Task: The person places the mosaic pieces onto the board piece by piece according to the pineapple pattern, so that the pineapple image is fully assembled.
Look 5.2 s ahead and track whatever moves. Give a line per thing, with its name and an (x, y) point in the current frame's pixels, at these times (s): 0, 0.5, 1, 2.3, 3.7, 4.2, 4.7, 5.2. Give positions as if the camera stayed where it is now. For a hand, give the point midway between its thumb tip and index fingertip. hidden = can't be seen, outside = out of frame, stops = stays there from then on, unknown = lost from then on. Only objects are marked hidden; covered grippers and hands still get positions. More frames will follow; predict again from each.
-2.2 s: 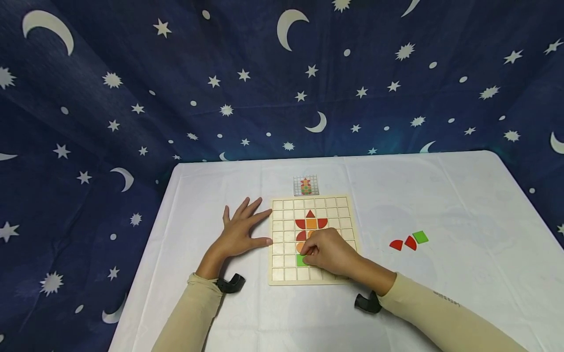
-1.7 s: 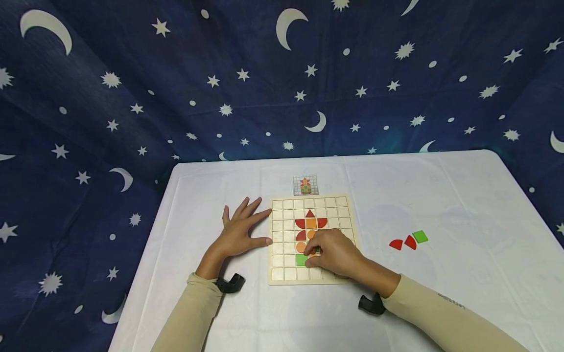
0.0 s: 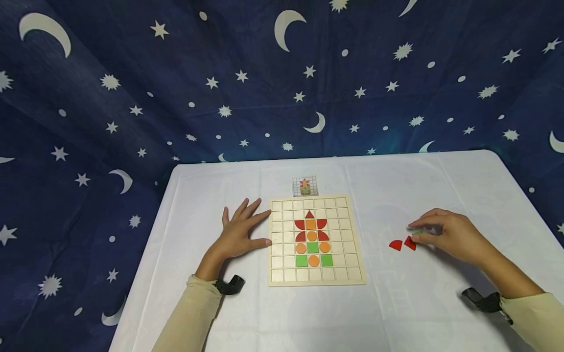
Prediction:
green square tile: (420, 237) (420, 237) (422, 236) (344, 249) (315, 274) stops
right hand: (414, 237) (426, 239) (426, 239) (348, 250) (318, 276) (321, 278) (322, 278) (360, 250)

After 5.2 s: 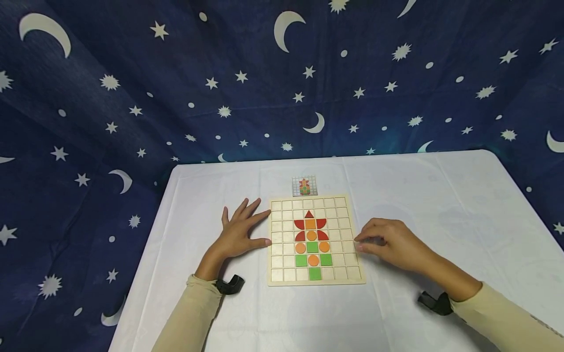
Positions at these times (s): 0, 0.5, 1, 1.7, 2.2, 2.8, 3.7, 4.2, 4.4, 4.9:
red quarter-circle tile: (395, 244) (395, 243) (397, 243) (358, 256) (334, 270) (326, 274) stops
right hand: (359, 249) (393, 249) (397, 250) (360, 259) (336, 271) (329, 276) (335, 273) (335, 273) (339, 270) (385, 245)

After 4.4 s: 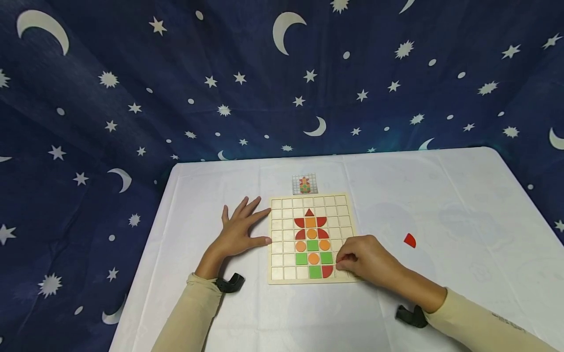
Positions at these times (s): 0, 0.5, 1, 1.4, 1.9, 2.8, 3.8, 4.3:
red quarter-circle tile: (410, 241) (410, 240) (409, 239) (412, 236) (412, 238) (336, 246) (302, 272) (303, 273)
right hand: (339, 268) (386, 244) (408, 243) (410, 244) (410, 244) (336, 248) (304, 274) (304, 275)

